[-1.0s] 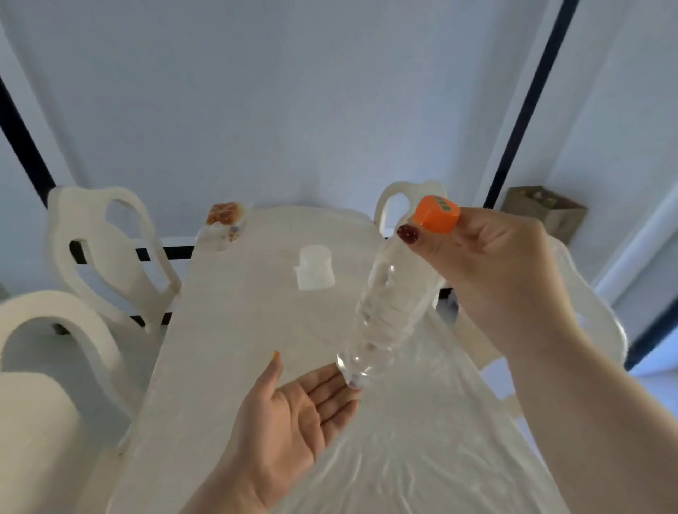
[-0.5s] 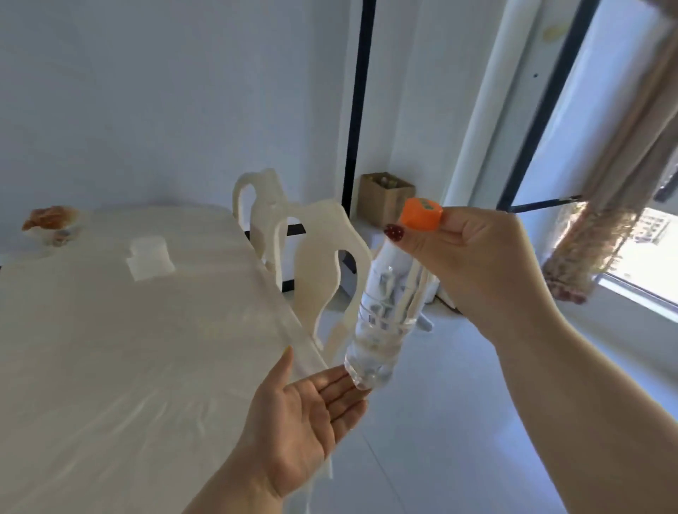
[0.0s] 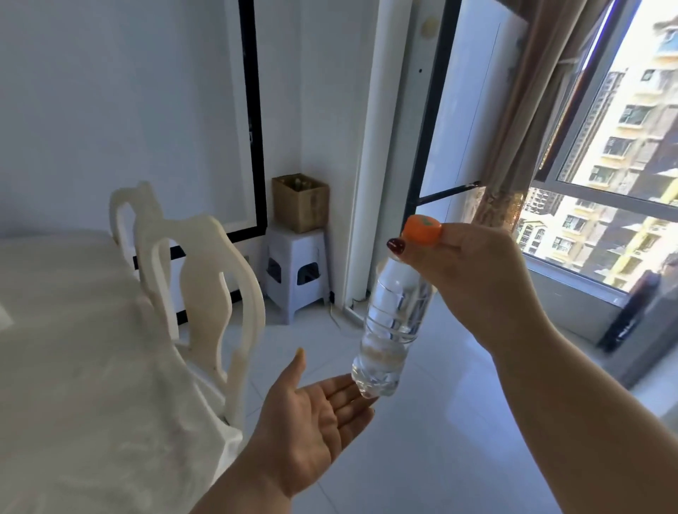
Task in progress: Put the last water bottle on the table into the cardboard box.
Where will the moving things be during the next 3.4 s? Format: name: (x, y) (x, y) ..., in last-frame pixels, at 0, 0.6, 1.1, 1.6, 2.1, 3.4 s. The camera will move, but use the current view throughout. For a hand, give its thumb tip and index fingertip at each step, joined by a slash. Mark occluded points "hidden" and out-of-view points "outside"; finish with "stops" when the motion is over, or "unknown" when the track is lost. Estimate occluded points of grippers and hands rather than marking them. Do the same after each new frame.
clear water bottle with orange cap: (396, 308) (374, 216) (369, 175) (346, 157) (321, 135) (306, 191)
left hand: (305, 349)/(360, 379) (332, 245)/(362, 266) (340, 199)/(363, 213) (325, 174)/(339, 191) (298, 153)/(307, 166) (282, 173)/(289, 177)
right hand: (393, 242)/(406, 258) (368, 174)/(372, 179) (367, 146)/(371, 147) (344, 134)/(345, 130) (316, 124)/(318, 126) (303, 190)/(303, 190)

